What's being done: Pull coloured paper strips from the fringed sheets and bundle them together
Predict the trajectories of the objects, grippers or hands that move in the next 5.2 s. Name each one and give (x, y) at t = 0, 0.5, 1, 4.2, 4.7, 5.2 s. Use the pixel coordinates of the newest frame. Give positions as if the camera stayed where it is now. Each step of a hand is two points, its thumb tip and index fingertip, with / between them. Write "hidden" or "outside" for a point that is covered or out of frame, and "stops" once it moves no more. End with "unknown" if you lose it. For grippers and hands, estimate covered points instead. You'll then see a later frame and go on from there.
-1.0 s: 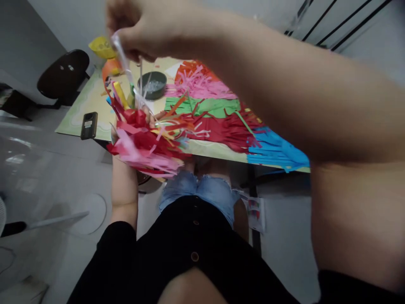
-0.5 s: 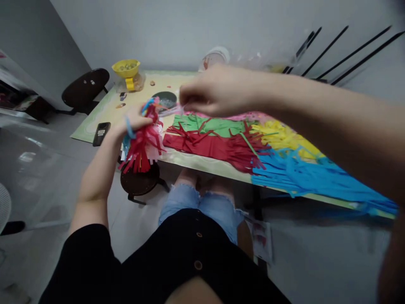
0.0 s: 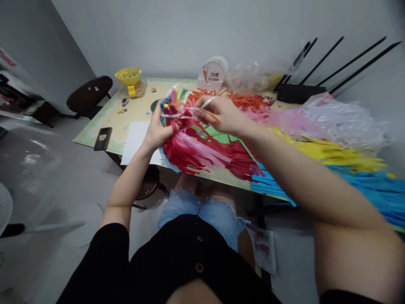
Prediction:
bundle of multicoloured paper strips: (179, 128) (167, 127) (146, 124) (145, 130) stops
black smartphone: (103, 139) (103, 139) (103, 139) (116, 113) (109, 124) (103, 133)
thin pale pink sheet: (292, 121) (292, 121) (292, 121) hidden (307, 92) (311, 91)
left hand: (184, 124)/(178, 109) (164, 104)/(165, 110) (148, 120)/(146, 114) (103, 102)/(120, 105) unknown
right hand: (194, 110)/(196, 113) (174, 131)/(168, 120) (157, 149)/(148, 140) unknown

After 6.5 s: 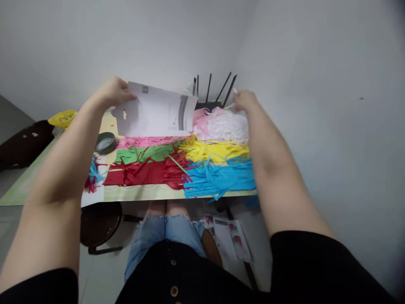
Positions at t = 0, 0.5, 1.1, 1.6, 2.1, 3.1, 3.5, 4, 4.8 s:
flat white cardboard package: (157, 111) (157, 148) (139, 168) (132, 185) (129, 193) (150, 199) (132, 171) (127, 167) (130, 171)
left hand: (132, 98)/(130, 99) (121, 119)/(120, 117) (121, 147)/(115, 156) (112, 161)/(106, 170) (132, 159)/(131, 161) (137, 213)/(141, 203) (119, 184)/(122, 185) (106, 167)/(116, 170) (98, 161)/(106, 174)
right hand: (223, 98)/(225, 100) (157, 150)/(163, 150) (149, 171)/(153, 167) (138, 191)/(143, 186) (131, 176)/(138, 165) (146, 186)/(156, 190) (135, 169)/(142, 158) (139, 171)/(145, 174) (139, 163)/(147, 165)

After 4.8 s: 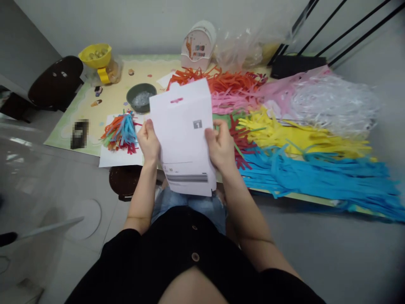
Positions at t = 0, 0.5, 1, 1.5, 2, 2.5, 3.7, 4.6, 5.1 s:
flat white cardboard package: (185, 139) (182, 136) (189, 149) (191, 150) (191, 153) (192, 152) (192, 183) (206, 181) (205, 166)
left hand: (149, 118)/(150, 136) (161, 127)/(159, 142) (168, 137)/(165, 128) (165, 132)/(159, 136) (163, 134)/(157, 133) (164, 134)/(163, 136) (171, 114)/(168, 114) (201, 151)/(200, 144) (202, 139)/(202, 137)
right hand: (205, 131)/(204, 135) (198, 145)/(205, 146) (208, 127)/(217, 114) (222, 130)/(225, 134) (220, 134)/(227, 123) (222, 137)/(228, 132) (216, 150)/(205, 152) (208, 140)/(200, 141) unknown

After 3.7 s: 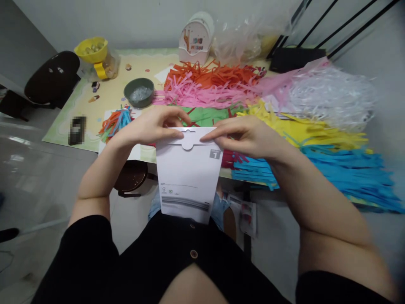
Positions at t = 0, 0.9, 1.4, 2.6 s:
flat white cardboard package: (189, 174) (203, 172) (202, 157) (188, 166)
left hand: (167, 106)/(164, 107) (198, 143)/(197, 136) (198, 130)/(198, 129) (189, 119)/(182, 128)
right hand: (212, 140)/(201, 143) (205, 131)/(197, 133) unknown

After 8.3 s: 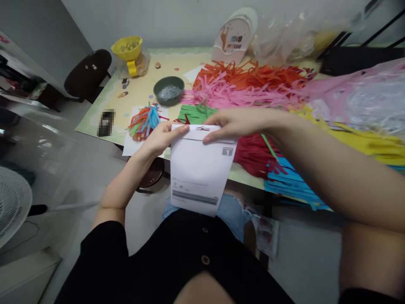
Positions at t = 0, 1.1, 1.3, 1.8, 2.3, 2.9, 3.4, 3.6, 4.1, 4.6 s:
flat white cardboard package: (201, 169) (197, 175) (197, 175) (190, 176) (142, 153) (136, 171) (136, 174) stops
left hand: (193, 126)/(189, 134) (191, 138)/(186, 143) (191, 140)/(188, 144) (187, 140)/(186, 139) (145, 127)/(146, 127) (134, 149)/(136, 152) (132, 145)/(134, 150) (131, 146)/(134, 149) (132, 145)/(135, 145) (132, 145)/(136, 144)
right hand: (201, 143)/(202, 142) (209, 148)/(205, 148) (208, 148)/(205, 149) (202, 142)/(200, 146) (171, 138)/(169, 140) (160, 153)/(156, 152) (159, 151)/(152, 148) (156, 153)/(150, 152) (155, 154)/(147, 152) (155, 153)/(145, 151)

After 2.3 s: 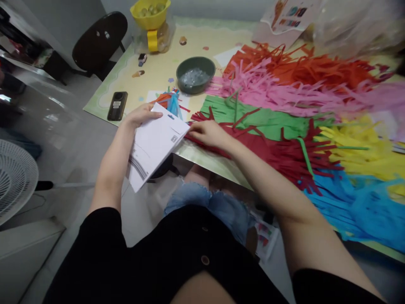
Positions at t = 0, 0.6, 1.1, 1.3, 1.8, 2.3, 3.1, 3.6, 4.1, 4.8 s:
bundle of multicoloured paper strips: (170, 102) (170, 102) (170, 102) (170, 102) (170, 102) (170, 102) (170, 102) (170, 102) (170, 102) (160, 110)
flat white cardboard package: (155, 145) (146, 164) (145, 167) (145, 167) (147, 166) (147, 167) (151, 167) (184, 148) (198, 147) (232, 127)
left hand: (163, 115)/(162, 116) (146, 140)/(147, 143) (144, 135)/(144, 139) (143, 136)/(145, 138) (144, 135)/(147, 135) (144, 134)/(148, 133) (145, 132)/(148, 130) (166, 121)/(165, 123) (184, 123)/(182, 125) (168, 110)/(167, 94)
right hand: (191, 133)/(187, 134) (174, 146)/(168, 144) (172, 144)/(166, 140) (170, 147)/(162, 144) (168, 147)/(160, 144) (167, 147)/(157, 142) (173, 142)/(171, 135) (183, 126)/(194, 106) (202, 120)/(217, 103) (240, 99)/(251, 91)

